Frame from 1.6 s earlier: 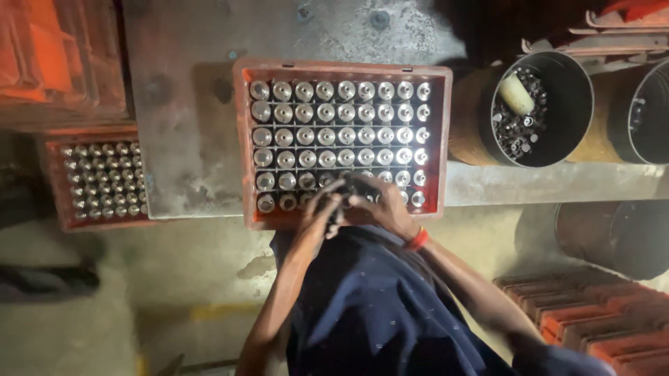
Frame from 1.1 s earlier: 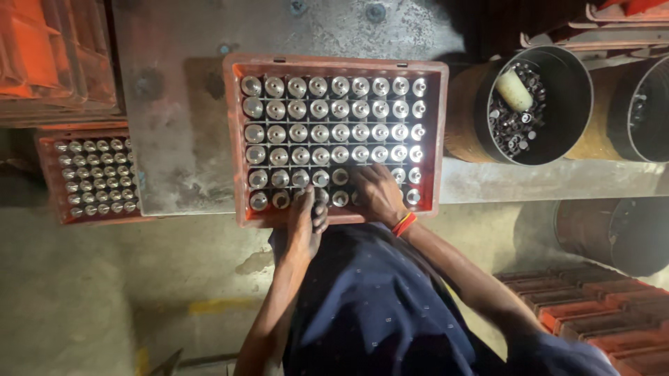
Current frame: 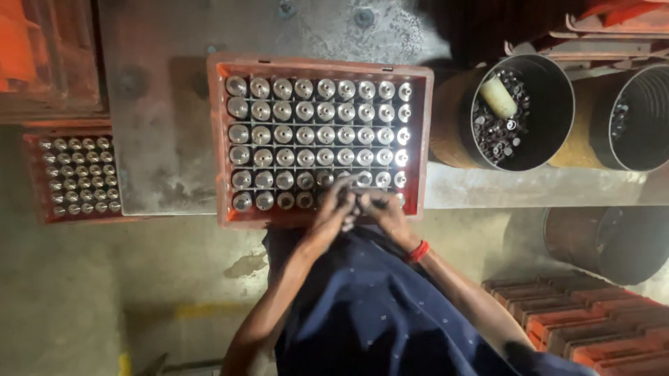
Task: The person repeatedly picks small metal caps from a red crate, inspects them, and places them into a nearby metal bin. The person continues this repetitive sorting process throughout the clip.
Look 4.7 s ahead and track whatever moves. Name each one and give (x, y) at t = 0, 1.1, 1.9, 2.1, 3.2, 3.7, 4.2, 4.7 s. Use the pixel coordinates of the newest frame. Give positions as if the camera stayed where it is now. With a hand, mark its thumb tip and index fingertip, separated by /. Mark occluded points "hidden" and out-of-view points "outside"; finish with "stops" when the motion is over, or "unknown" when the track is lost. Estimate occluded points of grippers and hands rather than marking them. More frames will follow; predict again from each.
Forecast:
handful of small metal caps: (349, 208) hidden hidden hidden (265, 191) (261, 197) (210, 153) hidden
left hand: (347, 196)/(351, 183) (381, 155)/(373, 146) unknown
right hand: (361, 195)/(358, 185) (378, 178)/(374, 170) (379, 179)/(380, 175) (377, 184)/(380, 169) (300, 160)/(284, 146) (281, 164)/(275, 149) (287, 170)/(279, 148) (519, 144)/(521, 139)

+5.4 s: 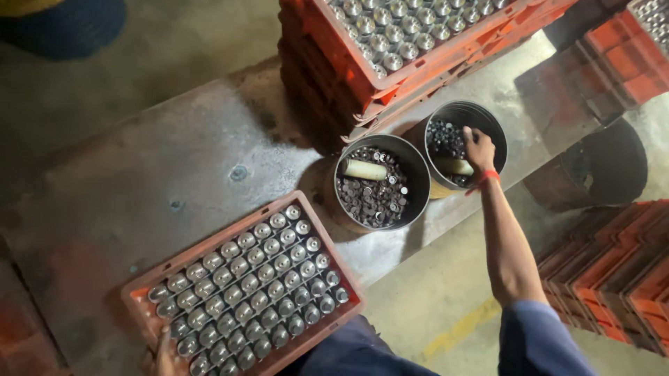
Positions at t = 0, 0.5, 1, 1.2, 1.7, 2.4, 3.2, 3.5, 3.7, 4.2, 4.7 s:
handful of small dark caps: hidden hidden (449, 138) (455, 136) (470, 131) (256, 318) (250, 331) (246, 321) (248, 319) (234, 325) (243, 312)
left hand: (170, 312)/(173, 312) (165, 333)/(166, 330) (164, 333)/(170, 335) (165, 327)/(172, 337) (173, 315)/(178, 317) (244, 307)/(265, 283) (231, 325)/(240, 319) (226, 317)/(242, 308) (227, 309)/(244, 300) (212, 319)/(227, 312) (227, 301)/(240, 292)
right hand: (458, 116)/(463, 121) (427, 120)/(428, 110) (461, 115)/(451, 119) (449, 118)/(453, 117) (479, 100)/(475, 110) (235, 329)/(238, 317) (234, 293)/(213, 295) (230, 306)/(218, 296) (231, 308)/(229, 299) (197, 278)/(194, 266) (226, 298)/(221, 289)

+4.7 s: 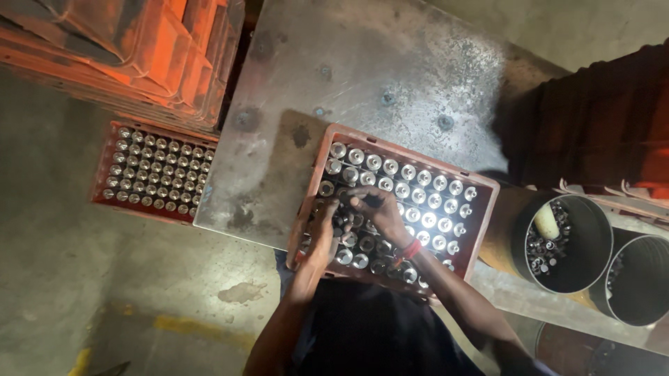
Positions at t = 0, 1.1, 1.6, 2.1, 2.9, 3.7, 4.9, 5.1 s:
handful of small dark caps: (337, 220) (332, 228) (347, 229) (329, 230) (330, 227) (339, 224) (337, 228) (342, 246)
left hand: (336, 202)/(346, 205) (323, 214)/(334, 212) (348, 215)/(355, 206) (327, 211)/(332, 211) (327, 206)/(332, 211) (334, 203)/(339, 210) (326, 219)/(335, 217) (335, 227)/(348, 233)
right hand: (353, 203)/(350, 192) (371, 207)/(367, 193) (356, 219)/(353, 206) (375, 184)/(362, 171) (372, 164)/(364, 154) (380, 176)/(381, 159) (398, 192)/(400, 179) (388, 196)/(380, 183)

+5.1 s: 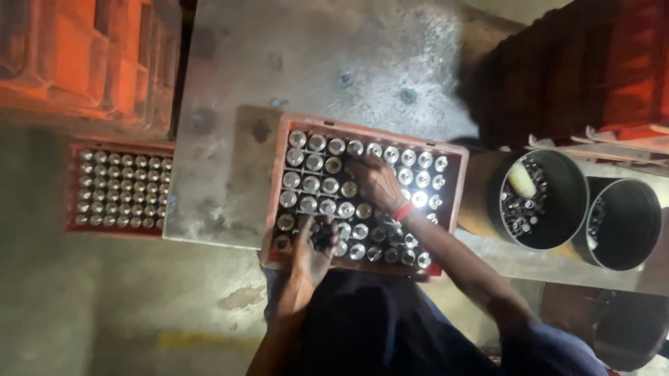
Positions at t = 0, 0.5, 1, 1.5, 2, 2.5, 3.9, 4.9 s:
handful of small dark caps: (322, 236) (331, 235) (316, 230) (320, 229) (313, 234) (309, 232) (334, 224) (333, 229)
left hand: (311, 218)/(326, 222) (328, 213)/(342, 223) (320, 212)/(324, 209) (319, 210)/(327, 210) (309, 214)/(320, 213) (303, 215)/(315, 215) (334, 210)/(341, 208) (329, 214)/(336, 218)
right hand: (361, 178)/(351, 167) (338, 224)/(334, 210) (345, 182)/(344, 178) (353, 215)/(348, 203) (357, 213)/(346, 202) (362, 228)/(350, 207) (360, 184)/(363, 177) (380, 177)/(377, 166)

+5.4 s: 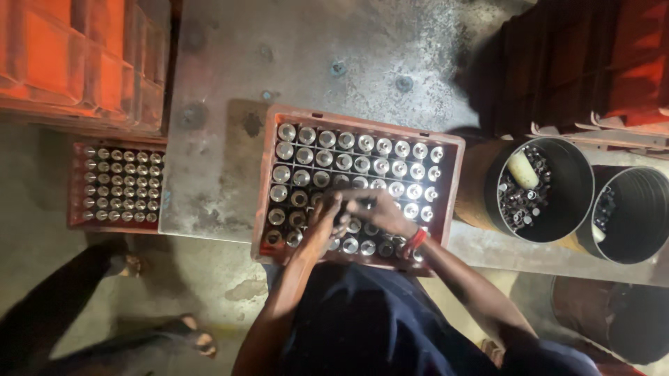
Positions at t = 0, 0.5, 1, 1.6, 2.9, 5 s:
handful of small dark caps: (339, 217) (321, 218) (323, 219) (328, 222) (323, 223) (327, 238)
left hand: (341, 195)/(347, 198) (316, 193)/(326, 202) (327, 199)/(335, 197) (330, 206)/(336, 208) (327, 214)/(324, 207) (333, 243)/(328, 220)
right hand: (349, 202)/(343, 186) (374, 149)/(371, 137) (369, 162)/(369, 144) (374, 217)/(366, 202) (375, 199)/(364, 182) (358, 214)/(353, 222)

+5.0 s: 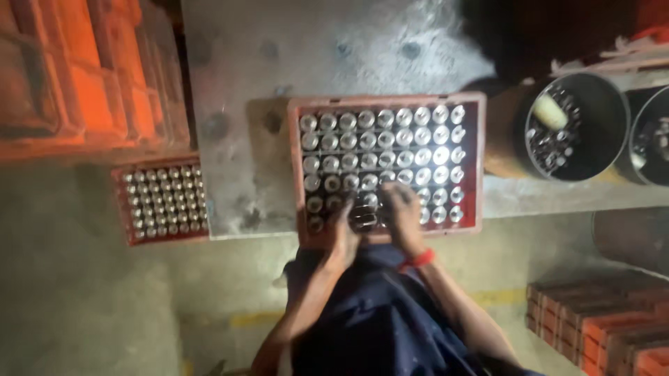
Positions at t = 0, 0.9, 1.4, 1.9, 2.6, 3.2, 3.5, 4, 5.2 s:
handful of small dark caps: (359, 215) (362, 198) (372, 198) (359, 195) (368, 196) (372, 187) (363, 200) (370, 194) (382, 214)
left hand: (366, 218)/(357, 198) (348, 177)/(362, 183) (364, 178)/(376, 184) (355, 175)/(361, 184) (367, 176)/(372, 179) (377, 176)/(376, 174) (359, 182)/(366, 186) (378, 183)/(380, 174) (377, 191)/(385, 198)
right hand: (385, 187)/(382, 196) (410, 141)/(407, 122) (391, 142)/(388, 127) (400, 120)/(398, 109) (400, 153)/(400, 145) (397, 154)/(401, 134) (418, 150)/(415, 140) (405, 156)/(408, 136) (407, 193)/(413, 184)

